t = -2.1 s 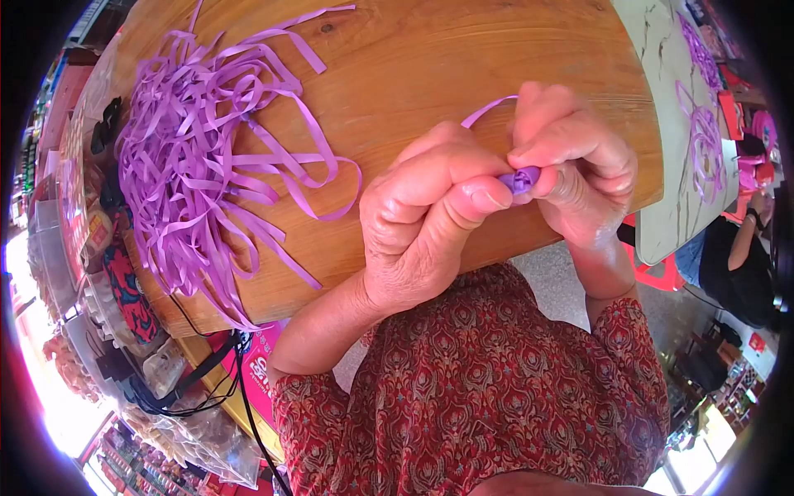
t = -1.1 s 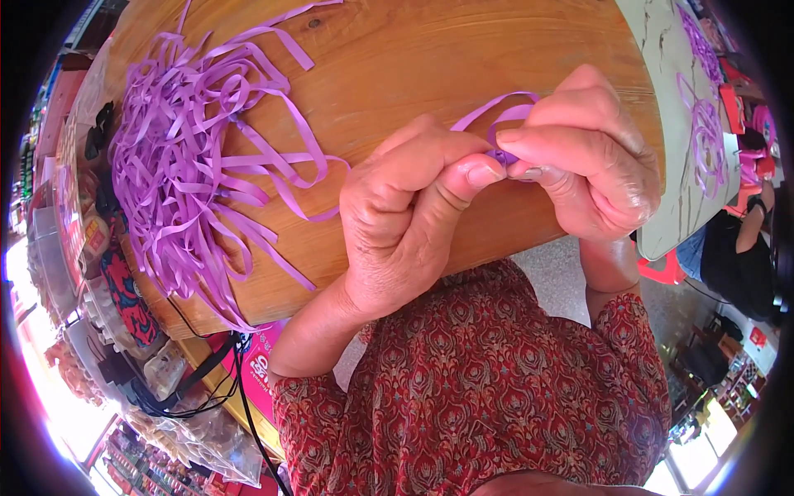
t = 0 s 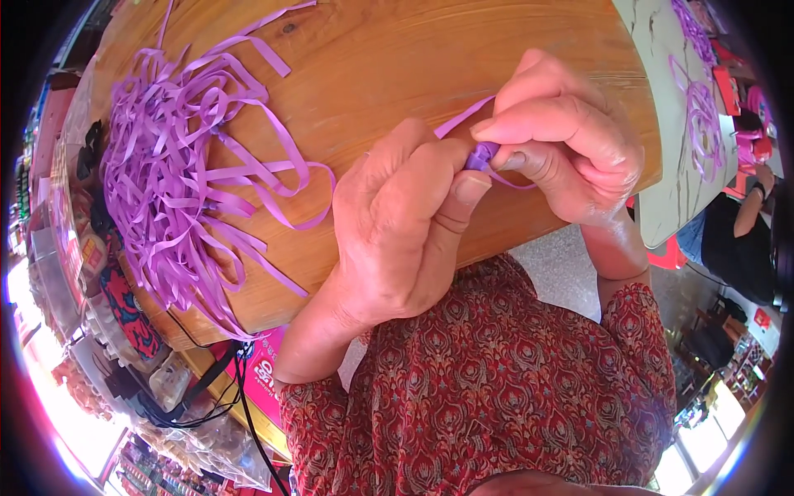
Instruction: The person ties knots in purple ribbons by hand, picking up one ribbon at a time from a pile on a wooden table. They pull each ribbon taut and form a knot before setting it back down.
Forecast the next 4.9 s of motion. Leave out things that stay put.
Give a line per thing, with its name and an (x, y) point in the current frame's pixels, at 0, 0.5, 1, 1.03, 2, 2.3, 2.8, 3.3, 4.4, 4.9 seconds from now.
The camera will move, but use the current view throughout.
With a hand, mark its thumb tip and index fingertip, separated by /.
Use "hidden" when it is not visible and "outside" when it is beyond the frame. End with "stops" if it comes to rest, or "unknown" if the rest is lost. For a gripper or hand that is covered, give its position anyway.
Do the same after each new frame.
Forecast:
purple ribbon with bead: (481, 156) (483, 163) (484, 161) (485, 161) (489, 165) (492, 161) (491, 157) (483, 153) (474, 138) (474, 143)
left hand: (478, 173)/(473, 145) (485, 181)/(489, 207) (467, 168)/(481, 201) (468, 168)/(482, 202) (475, 172)/(486, 214) (462, 159)/(491, 189) (467, 157)/(490, 178) (462, 159)/(485, 169) (461, 157)/(490, 161) (472, 159)/(467, 137)
right hand: (491, 168)/(486, 129) (490, 167)/(489, 135) (496, 171)/(495, 138) (497, 170)/(496, 137) (502, 170)/(497, 140) (506, 169)/(501, 140) (504, 166)/(502, 138) (492, 167)/(492, 135) (503, 151)/(478, 108) (502, 154)/(487, 110)

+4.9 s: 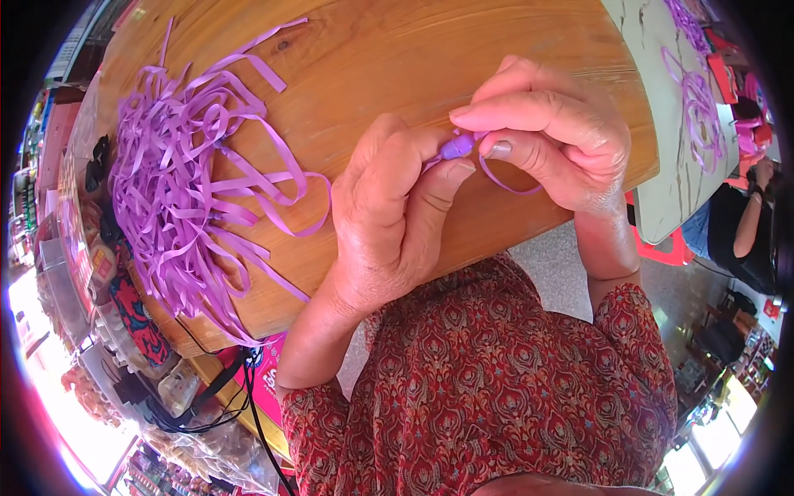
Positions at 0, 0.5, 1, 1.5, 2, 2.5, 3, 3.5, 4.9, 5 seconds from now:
purple ribbon with bead: (458, 148) (465, 152) (465, 162) (496, 87) (677, 69) hidden hidden hidden hidden hidden
purple ribbon with bead: hidden hidden hidden hidden hidden hidden (223, 138) (288, 31) (377, 88) (370, 84)
left hand: (459, 163)/(451, 142) (471, 167)/(457, 145) (456, 175)/(442, 163) (415, 119)/(368, 69) (444, 158)/(448, 128) (476, 172)/(466, 164) (505, 207)/(489, 194) (480, 170)/(459, 157) (530, 70)/(530, 46) (522, 70)/(522, 53)
right hand: (484, 156)/(467, 115) (484, 158)/(476, 126) (471, 169)/(477, 160) (517, 89)/(510, 87) (727, 87)/(728, 79) (528, 41)/(513, 19) (237, 121)/(224, 115) unknown

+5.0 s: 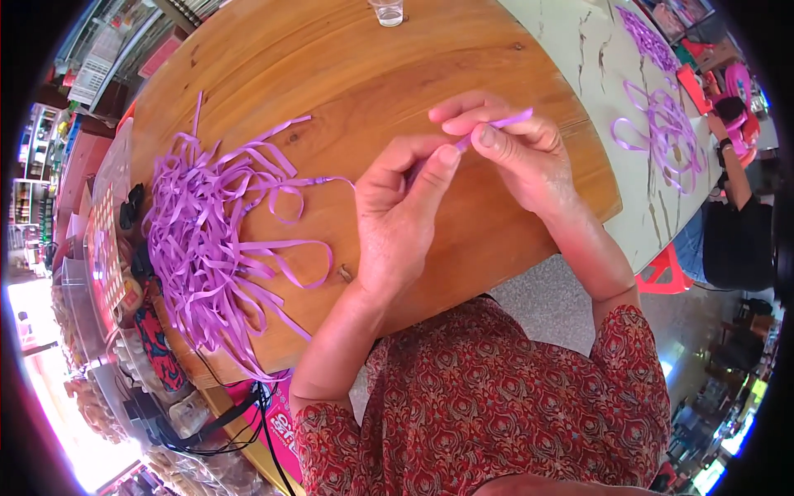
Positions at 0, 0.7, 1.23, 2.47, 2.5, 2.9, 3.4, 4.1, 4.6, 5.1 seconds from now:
purple ribbon with bead: (347, 181) (323, 180) (338, 180) (334, 130) (333, 130) (335, 130) (339, 132) (340, 122) (349, 113) (366, 109)
small clear plastic cup: (388, 11) (394, 11) (391, 14) (343, 90) (341, 90) (340, 97) (347, 99) (387, 28) (374, 13) (356, 14)
left hand: (449, 157)/(452, 143) (401, 148)/(399, 150) (422, 149)/(419, 154) (351, 115)/(333, 91) (350, 116)/(333, 92) (353, 114)/(334, 92) (359, 116)/(345, 94) (347, 118)/(346, 104) (348, 117)/(345, 100) (357, 118)/(342, 92)
right hand: (482, 139)/(453, 129) outside/(409, 2) (397, 23)/(403, 13) (344, 101)/(353, 102) (345, 101)/(353, 102) (358, 98)/(372, 98) (365, 104)/(378, 98) (405, 24)/(405, 29) (376, 4)/(386, 9) (399, 86)/(381, 79)

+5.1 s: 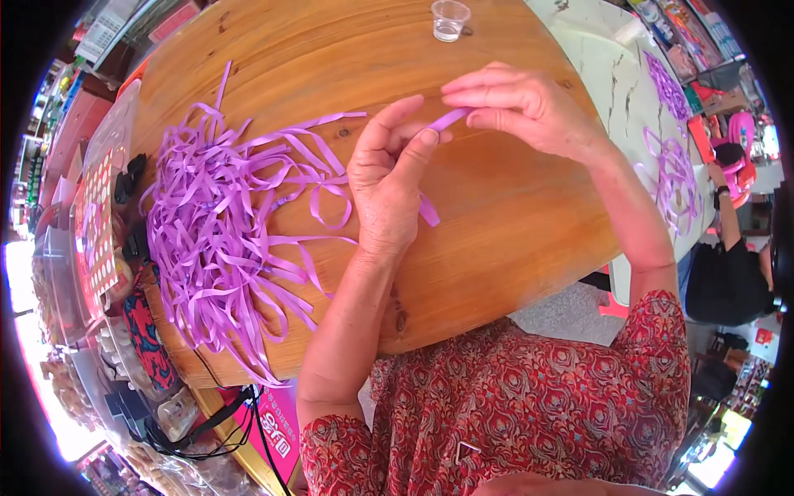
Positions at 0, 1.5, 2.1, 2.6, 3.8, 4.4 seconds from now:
purple ribbon with bead: (440, 123) (456, 133) (470, 129) (439, 158) (463, 171) (468, 151)
left hand: (432, 131)/(419, 99) (446, 140)/(442, 136) (458, 148)/(460, 136) (466, 152)/(460, 144) (469, 166)/(466, 166) (466, 160)/(463, 154)
right hand: (476, 107)/(459, 95) (496, 150)/(473, 130) (510, 134)/(480, 103) (476, 159)/(459, 138) (496, 173)/(491, 153) (488, 158)/(484, 147)

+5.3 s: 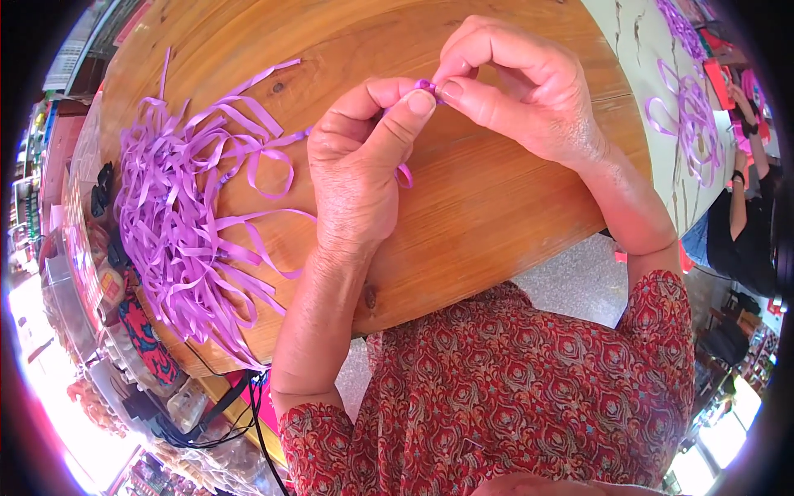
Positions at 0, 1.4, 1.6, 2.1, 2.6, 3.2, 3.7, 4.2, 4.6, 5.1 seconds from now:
purple ribbon with bead: (424, 87) (370, 128) (360, 122) (357, 120) (344, 125) (380, 140) (379, 142) (382, 82) (404, 196) (382, 131)
left hand: (424, 97)/(422, 87) (407, 107)/(408, 102) (397, 100)/(395, 95) (387, 98)/(385, 93) (378, 102)/(375, 98) (363, 96)/(363, 94) (368, 95)/(366, 91) (345, 93)/(362, 93) (316, 114)/(338, 94) (155, 179)/(160, 181)
right hand: (452, 93)/(446, 83) (459, 109)/(443, 84) (458, 69)/(455, 70) (445, 111)/(426, 68) (452, 76)/(447, 71) (450, 92)/(441, 60) (453, 101)/(451, 82) (420, 172)/(387, 114) (428, 214)/(405, 190) (465, 134)/(438, 114)

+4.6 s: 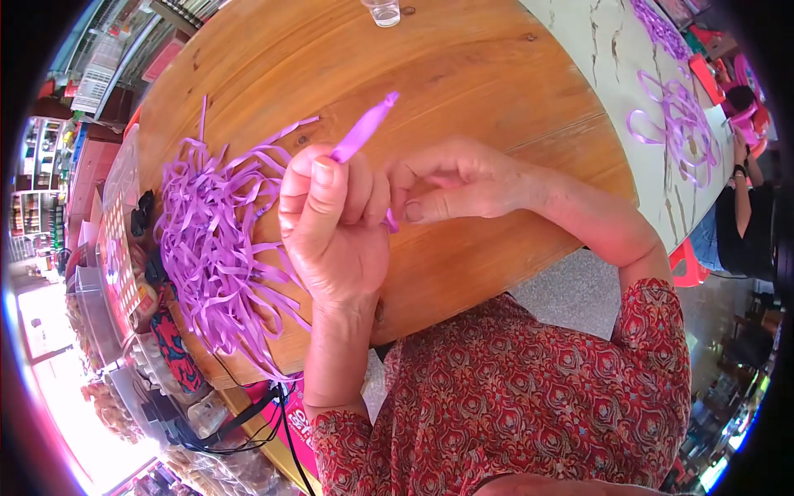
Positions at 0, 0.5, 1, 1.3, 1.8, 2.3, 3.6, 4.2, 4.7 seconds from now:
purple ribbon with bead: (390, 218) (371, 174) (338, 146) (393, 145) (341, 155) (308, 195) stops
left hand: (325, 165)/(337, 153) (224, 199)/(228, 200) (188, 230)/(171, 231) (372, 152)/(345, 119) (298, 146)/(288, 140) (408, 135)/(411, 129) (397, 140)/(391, 130) (407, 143)/(401, 125) (408, 140)/(404, 128)
right hand: (415, 235)/(397, 218) (439, 171)/(418, 158) (468, 85)/(451, 82) (441, 135)/(424, 132) (454, 103)/(440, 97) (444, 118)/(430, 97) (439, 142)/(416, 135) (428, 136)/(408, 123) (429, 133)/(424, 121)

